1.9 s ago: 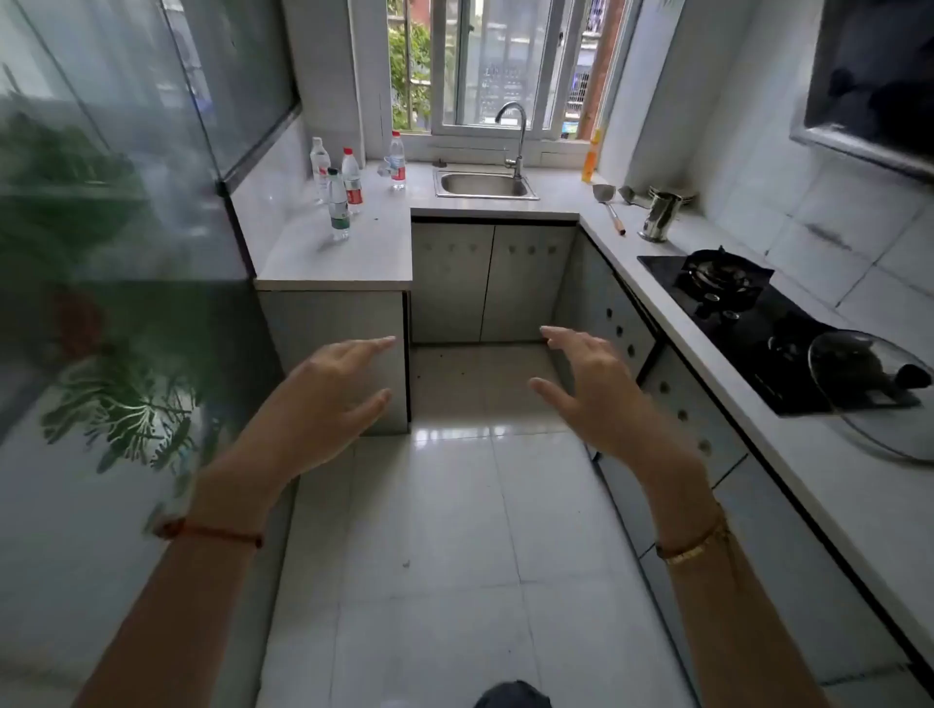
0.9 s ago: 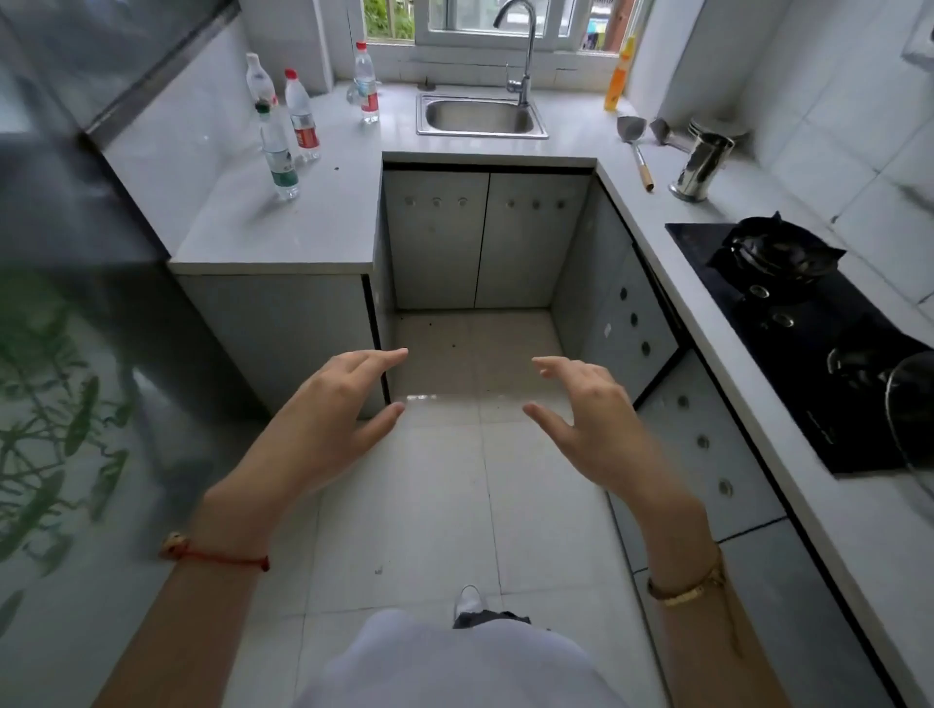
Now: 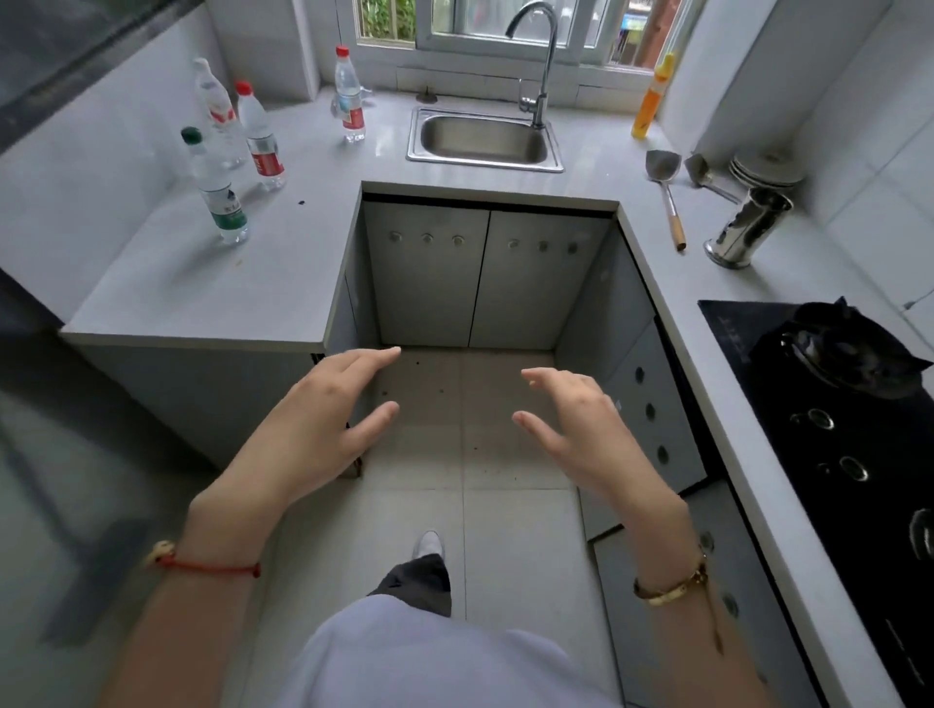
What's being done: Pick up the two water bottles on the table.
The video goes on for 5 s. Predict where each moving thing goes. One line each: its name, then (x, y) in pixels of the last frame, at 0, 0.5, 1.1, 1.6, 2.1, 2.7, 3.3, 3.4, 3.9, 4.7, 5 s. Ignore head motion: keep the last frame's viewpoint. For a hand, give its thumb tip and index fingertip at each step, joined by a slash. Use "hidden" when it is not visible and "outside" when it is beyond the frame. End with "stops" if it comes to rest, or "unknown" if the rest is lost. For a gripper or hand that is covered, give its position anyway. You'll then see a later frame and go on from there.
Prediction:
green-capped water bottle: (217, 191) (217, 191) (217, 191) (217, 191) (217, 191) (217, 191) (217, 191) (222, 191) (233, 184) (245, 171) (245, 167)
left hand: (397, 402)/(403, 342) (424, 261)/(429, 223) (421, 184)/(416, 162) (405, 155)/(390, 136) (349, 141)/(328, 123) (260, 105)/(244, 86) (208, 129)/(180, 117) (208, 134)/(185, 125) (225, 129)/(213, 123) (237, 118)/(225, 110) (240, 114)/(226, 105)
right hand: (519, 410)/(525, 369) (506, 273)/(510, 248) (486, 181)/(479, 173) (454, 140)/(441, 135) (391, 126)/(377, 124) (307, 94)/(294, 91) (265, 87)/(250, 87) (262, 88)/(247, 88) (253, 76)/(237, 72) (248, 96)/(238, 88) (260, 100)/(246, 91)

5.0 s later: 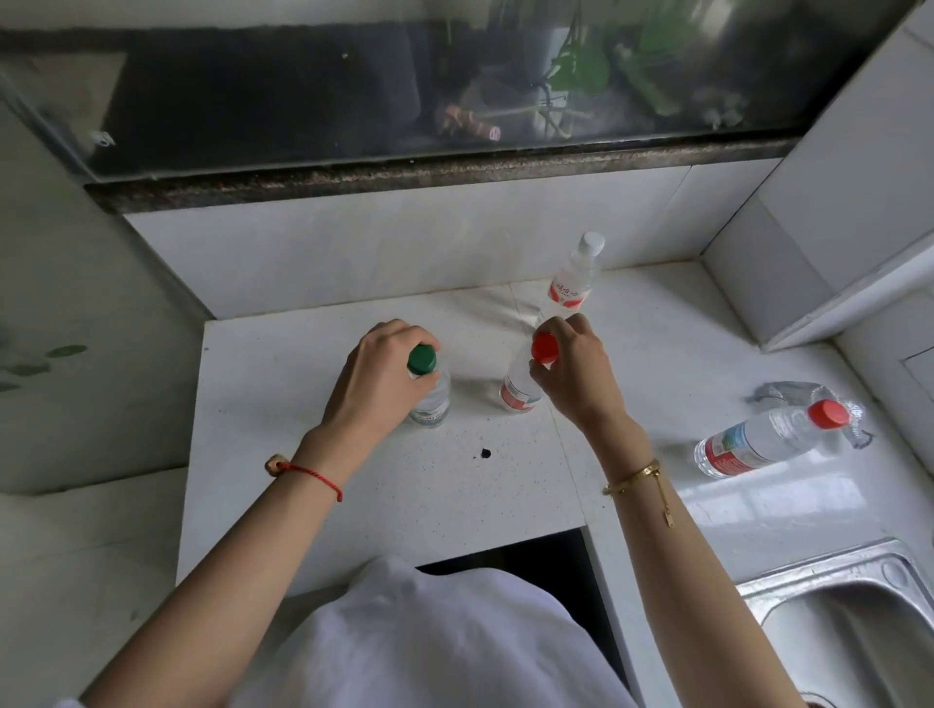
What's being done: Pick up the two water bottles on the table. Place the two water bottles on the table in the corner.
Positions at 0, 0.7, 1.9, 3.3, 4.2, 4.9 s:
green-capped water bottle: (429, 390) (350, 514) outside hidden hidden hidden
red-capped water bottle: (527, 375) (458, 477) outside outside hidden hidden
left hand: (434, 375)/(436, 350) (341, 526)/(337, 494) outside unknown
right hand: (535, 363)/(540, 336) (457, 488)/(446, 449) outside unknown

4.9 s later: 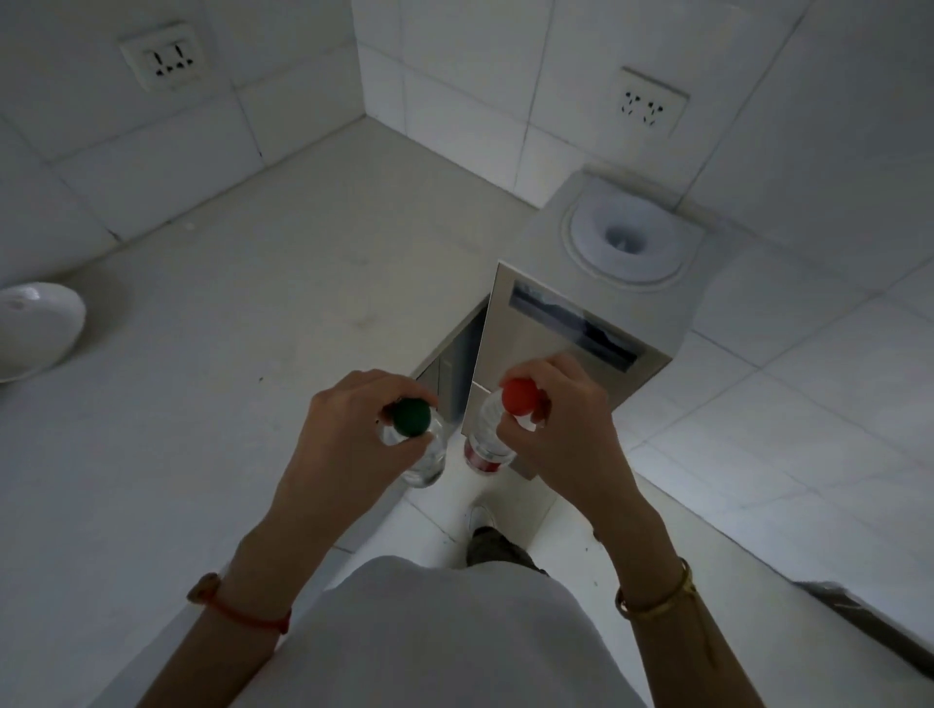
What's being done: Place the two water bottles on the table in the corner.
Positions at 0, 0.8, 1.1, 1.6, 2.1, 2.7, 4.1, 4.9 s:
green-capped water bottle: (420, 445) (439, 316) (407, 271) (367, 199) (354, 138) (339, 86) stops
red-capped water bottle: (496, 429) (492, 287) (458, 246) (415, 185) (396, 119) (371, 77) (360, 67) (361, 67)
left hand: (431, 441)/(431, 404) (450, 279)/(444, 248) (415, 234)/(409, 202) (374, 157)/(366, 131) (356, 91)/(347, 68) (338, 49)/(334, 29) (337, 40)/(333, 23) (331, 27)/(317, 3)
right hand: (493, 420)/(506, 382) (498, 266)/(492, 231) (459, 221)/(454, 187) (412, 155)/(404, 127) (390, 84)/(384, 59) (365, 46)/(361, 24) (356, 30)/(351, 18) (352, 13)/outside

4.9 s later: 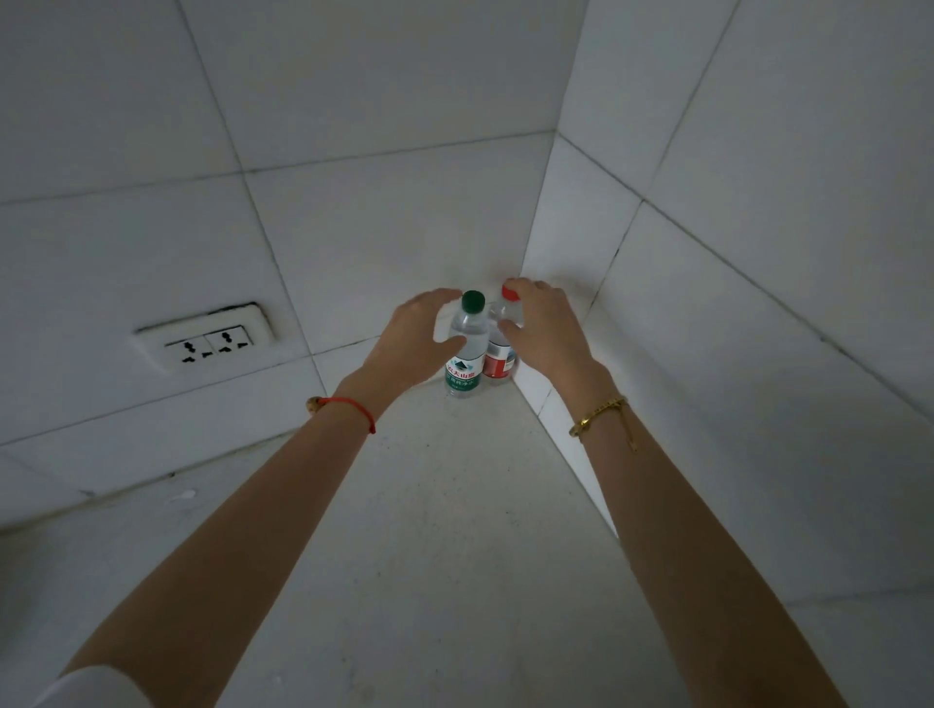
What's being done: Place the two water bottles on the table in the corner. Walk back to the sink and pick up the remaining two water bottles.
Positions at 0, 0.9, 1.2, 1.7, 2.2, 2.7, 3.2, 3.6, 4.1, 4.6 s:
left hand: (462, 335)/(458, 293) (262, 669)/(274, 572) outside outside unknown
right hand: (504, 317)/(507, 285) (430, 606)/(441, 513) outside outside outside unknown

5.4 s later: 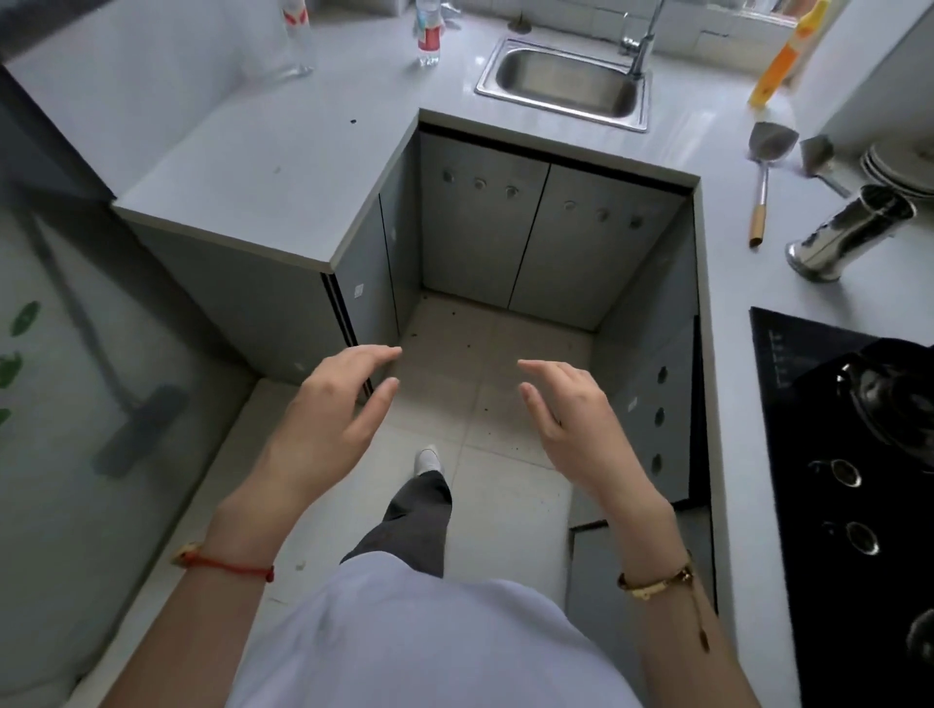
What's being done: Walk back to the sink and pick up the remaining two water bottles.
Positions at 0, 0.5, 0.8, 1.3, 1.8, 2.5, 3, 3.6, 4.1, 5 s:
white-capped water bottle: (298, 29) (298, 29) (298, 29) (298, 29) (298, 29) (298, 29) (298, 29) (298, 29) (296, 37) (316, 37)
left hand: (391, 383)/(400, 354) (431, 173)/(436, 157) (442, 118)/(444, 105) (449, 42)/(446, 32) outside outside outside outside outside outside
right hand: (527, 386)/(521, 363) (536, 189)/(531, 182) (534, 133)/(530, 129) (523, 50)/(516, 48) (505, 1)/(494, 1) outside outside outside outside outside

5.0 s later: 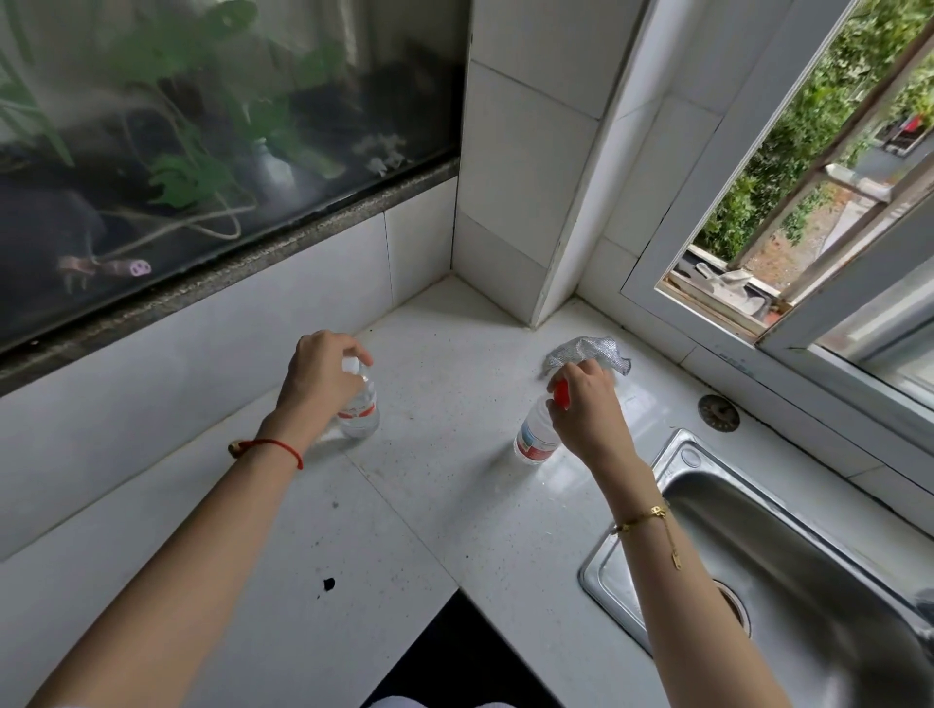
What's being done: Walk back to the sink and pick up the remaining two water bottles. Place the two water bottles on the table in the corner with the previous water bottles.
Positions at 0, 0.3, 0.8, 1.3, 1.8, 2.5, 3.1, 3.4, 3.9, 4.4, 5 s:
white-capped water bottle: (356, 400) (380, 441) (386, 526) (333, 678) outside outside hidden hidden hidden hidden hidden
red-capped water bottle: (543, 425) (530, 440) (504, 523) (465, 626) outside outside hidden hidden hidden hidden hidden
left hand: (349, 378)/(370, 363) (376, 426)/(395, 406) (390, 544)/(404, 509) outside outside unknown
right hand: (559, 400)/(555, 389) (549, 420)/(540, 408) (519, 511)/(502, 494) (471, 642)/(448, 625) outside unknown

